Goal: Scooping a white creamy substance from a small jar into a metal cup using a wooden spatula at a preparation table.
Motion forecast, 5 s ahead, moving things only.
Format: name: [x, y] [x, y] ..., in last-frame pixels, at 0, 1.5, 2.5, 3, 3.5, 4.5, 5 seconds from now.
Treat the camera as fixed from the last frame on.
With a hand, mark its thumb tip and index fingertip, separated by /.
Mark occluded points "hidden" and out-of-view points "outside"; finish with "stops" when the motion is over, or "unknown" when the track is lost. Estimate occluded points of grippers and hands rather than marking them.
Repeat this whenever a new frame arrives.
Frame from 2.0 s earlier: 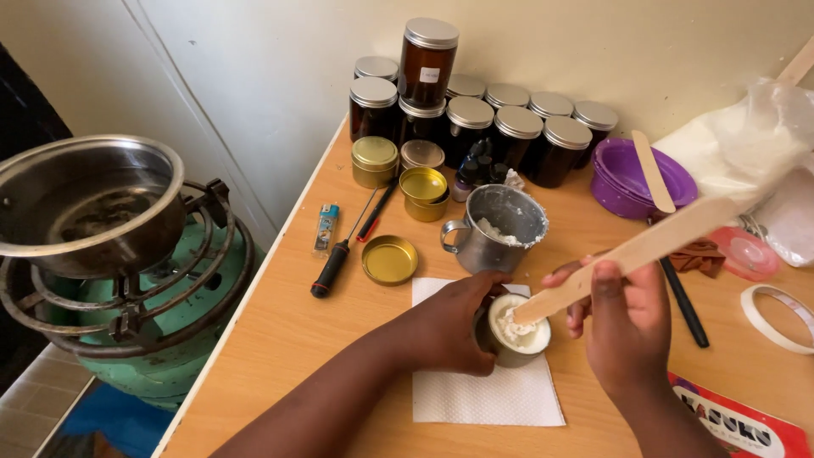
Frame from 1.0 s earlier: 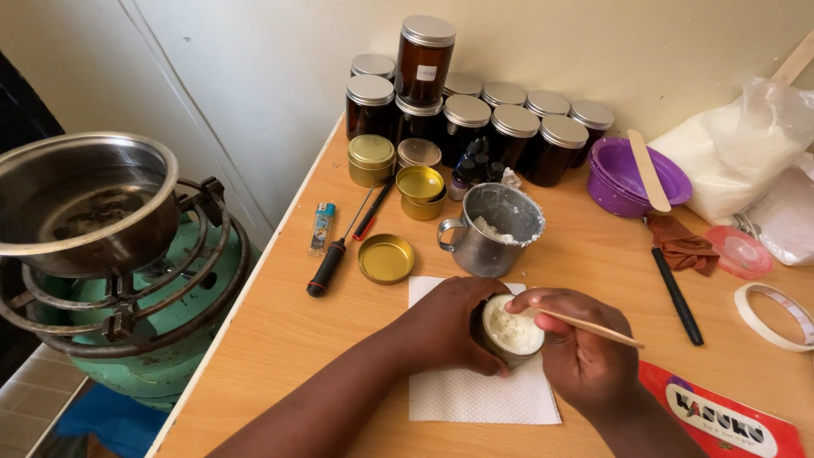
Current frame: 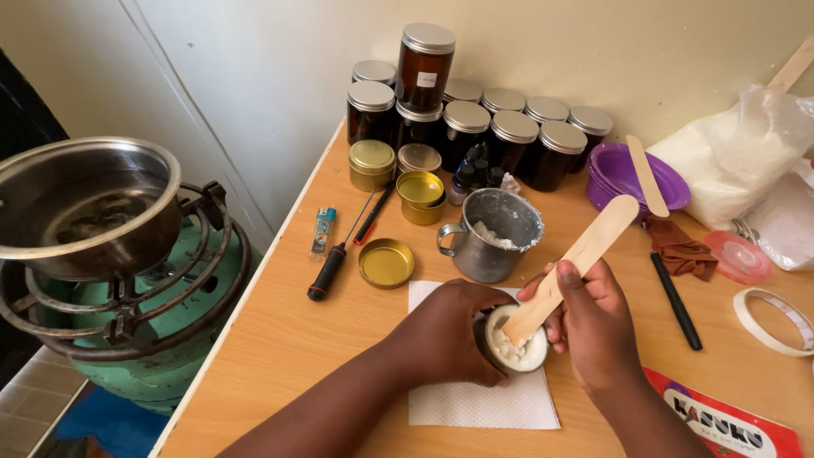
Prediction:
wooden spatula: [571, 268] [610, 260] [573, 286] [624, 290] [652, 268] [675, 296] [632, 304]
metal cup with handle: [495, 235] [492, 234] [483, 237] [478, 234] [477, 232] [495, 236] [495, 235]
left hand: [502, 389]/[521, 318] [479, 266]/[461, 234] [479, 261]/[428, 285] [475, 257]/[422, 283] [471, 250]/[437, 285] [484, 273]/[449, 295] [485, 272]/[451, 294]
right hand: [565, 263]/[551, 275] [621, 251]/[604, 243] [542, 275]/[554, 280] [585, 280]/[582, 269] [636, 253]/[634, 249] [640, 264]/[631, 264] [594, 272]/[583, 270]

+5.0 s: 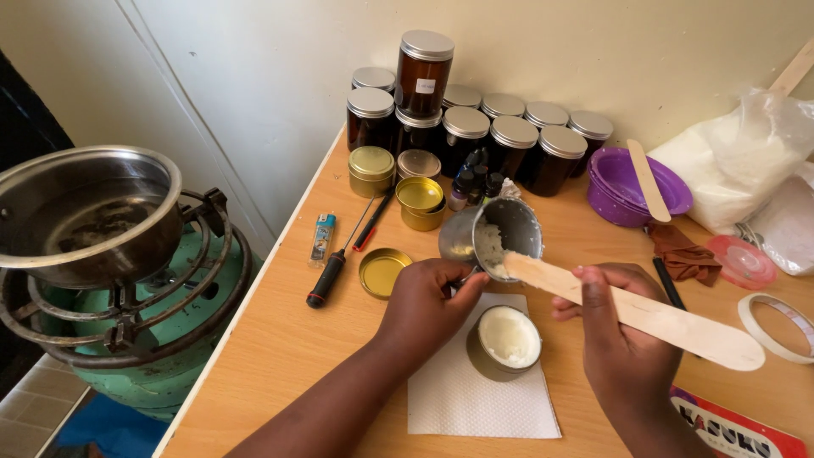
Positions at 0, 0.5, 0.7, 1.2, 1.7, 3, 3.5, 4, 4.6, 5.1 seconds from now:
wooden spatula: [632, 309] [608, 294] [611, 292] [663, 262] [661, 270] [647, 279] [657, 272] [669, 270] [666, 286] [646, 303]
metal cup with handle: [493, 240] [496, 241] [496, 241] [493, 243] [483, 236] [475, 232] stops
left hand: [484, 277]/[450, 300] [481, 269]/[446, 294] [480, 268]/[446, 295] [466, 257]/[467, 276] [448, 247]/[458, 257] [445, 246]/[452, 262] [453, 258]/[432, 231] [503, 404]/[506, 295] [499, 399]/[511, 317] [507, 398]/[511, 320]
right hand: [593, 277]/[582, 275] [576, 285]/[568, 279] [579, 282]/[574, 275] [655, 247]/[653, 239] [657, 247]/[650, 250] [630, 258]/[627, 262] [661, 252]/[631, 257] [679, 254]/[663, 260] [662, 278]/[670, 268] [616, 304]/[626, 292]

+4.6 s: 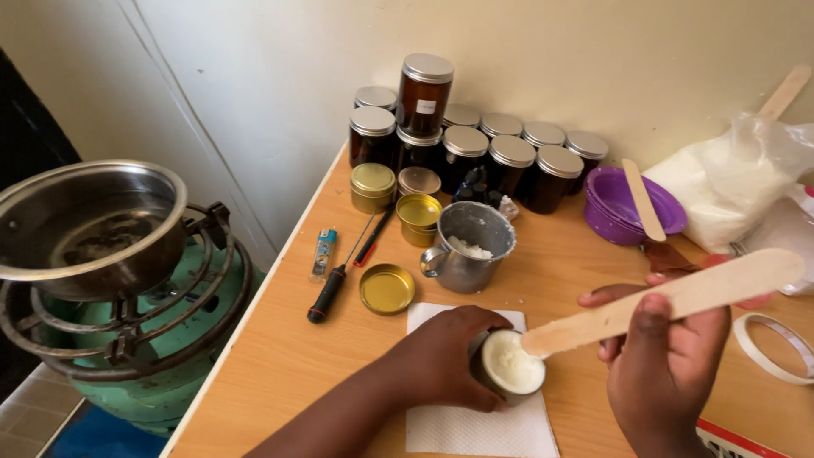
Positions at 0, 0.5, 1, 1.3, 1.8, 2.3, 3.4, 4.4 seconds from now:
wooden spatula: [660, 304] [640, 321] [630, 325] [606, 341] [588, 313] [581, 292] [592, 372] [580, 295]
left hand: [498, 415]/[509, 333] [506, 415]/[510, 336] [506, 416]/[512, 336] [505, 414]/[512, 345] [504, 414]/[509, 331] [502, 414]/[511, 342] [497, 416]/[510, 343] [496, 417]/[507, 351]
right hand: [656, 297]/[663, 286] [612, 321]/[622, 310] [604, 324]/[612, 313] [577, 339]/[574, 320] [568, 313]/[568, 313] [580, 283]/[571, 286] [563, 367]/[558, 344] [577, 289]/[566, 290]

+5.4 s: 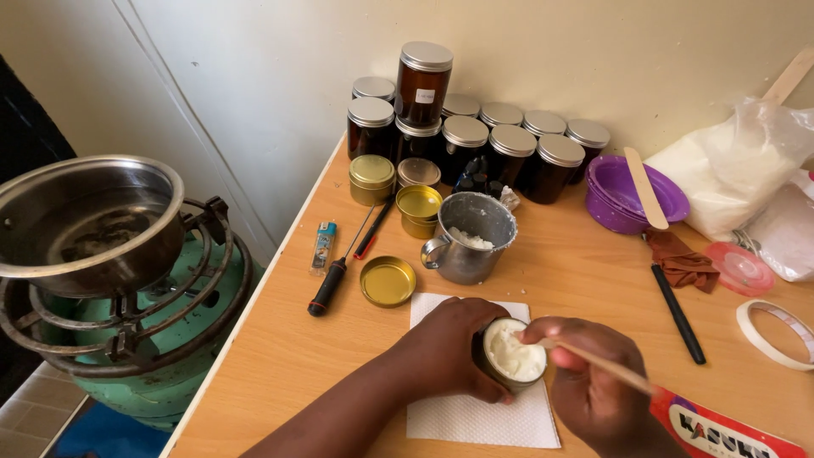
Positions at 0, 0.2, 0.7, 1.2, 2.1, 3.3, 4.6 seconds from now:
wooden spatula: [588, 359] [585, 333] [587, 281] [637, 335] [582, 298] [638, 328] [602, 320]
left hand: [504, 408]/[513, 334] [503, 407]/[513, 327] [503, 407]/[512, 333] [505, 404]/[506, 321] [495, 402]/[506, 355] [506, 405]/[509, 330] [502, 405]/[509, 318]
right hand: [557, 354]/[555, 348] [561, 342]/[556, 328] [585, 273]/[571, 277] [602, 330]/[593, 321] [562, 304]/[557, 310] [605, 325]/[586, 319] [573, 322]/[568, 307]

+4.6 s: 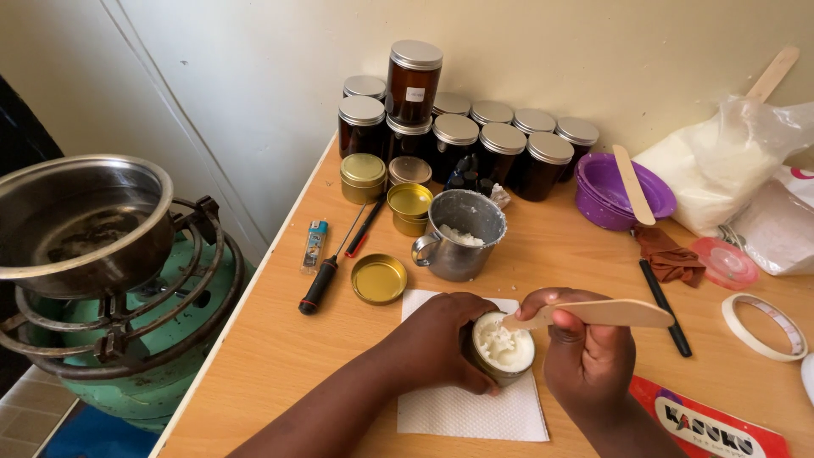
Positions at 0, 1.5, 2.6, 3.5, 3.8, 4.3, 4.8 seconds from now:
wooden spatula: [588, 314] [565, 267] [625, 316] [580, 316] [579, 303] [575, 276] [563, 283]
left hand: [492, 399]/[499, 314] [492, 397]/[500, 323] [502, 399]/[500, 313] [499, 396]/[502, 318] [498, 398]/[501, 323] [500, 398]/[504, 319] [503, 400]/[506, 338]
right hand: [560, 316]/[554, 302] [555, 266]/[543, 267] [587, 312]/[578, 309] [556, 320]/[550, 309] [559, 309]/[554, 300] [560, 277]/[554, 277] [565, 267]/[551, 275]

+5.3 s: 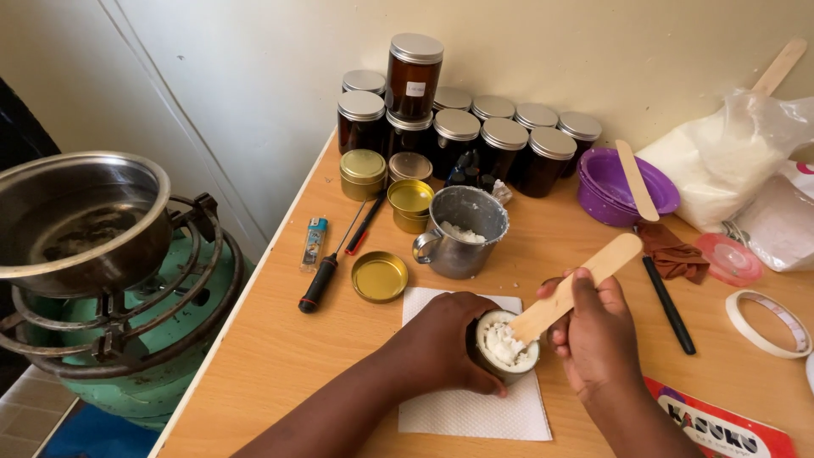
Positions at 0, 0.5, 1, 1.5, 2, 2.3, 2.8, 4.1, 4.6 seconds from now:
wooden spatula: [575, 289] [588, 290] [602, 280] [622, 264] [588, 290] [603, 284] [639, 275] [609, 293] [663, 272]
metal cup with handle: [464, 232] [464, 232] [462, 234] [492, 249] [485, 243] [481, 240] [464, 238] [448, 223] [465, 236]
left hand: [501, 400]/[504, 323] [431, 240]/[414, 234] [453, 261]/[435, 248] [469, 270]/[440, 281] [462, 266]/[435, 281] [457, 263]/[426, 277] [446, 254]/[413, 270] [427, 235]/[417, 258] [451, 259]/[422, 281]
right hand: [581, 274]/[568, 280] [598, 271]/[588, 268] [607, 264]/[608, 271] [630, 256]/[626, 248] [572, 294]/[580, 285] [596, 282]/[611, 270] [634, 278]/[652, 258] [587, 282]/[598, 270] [677, 257]/[648, 256]

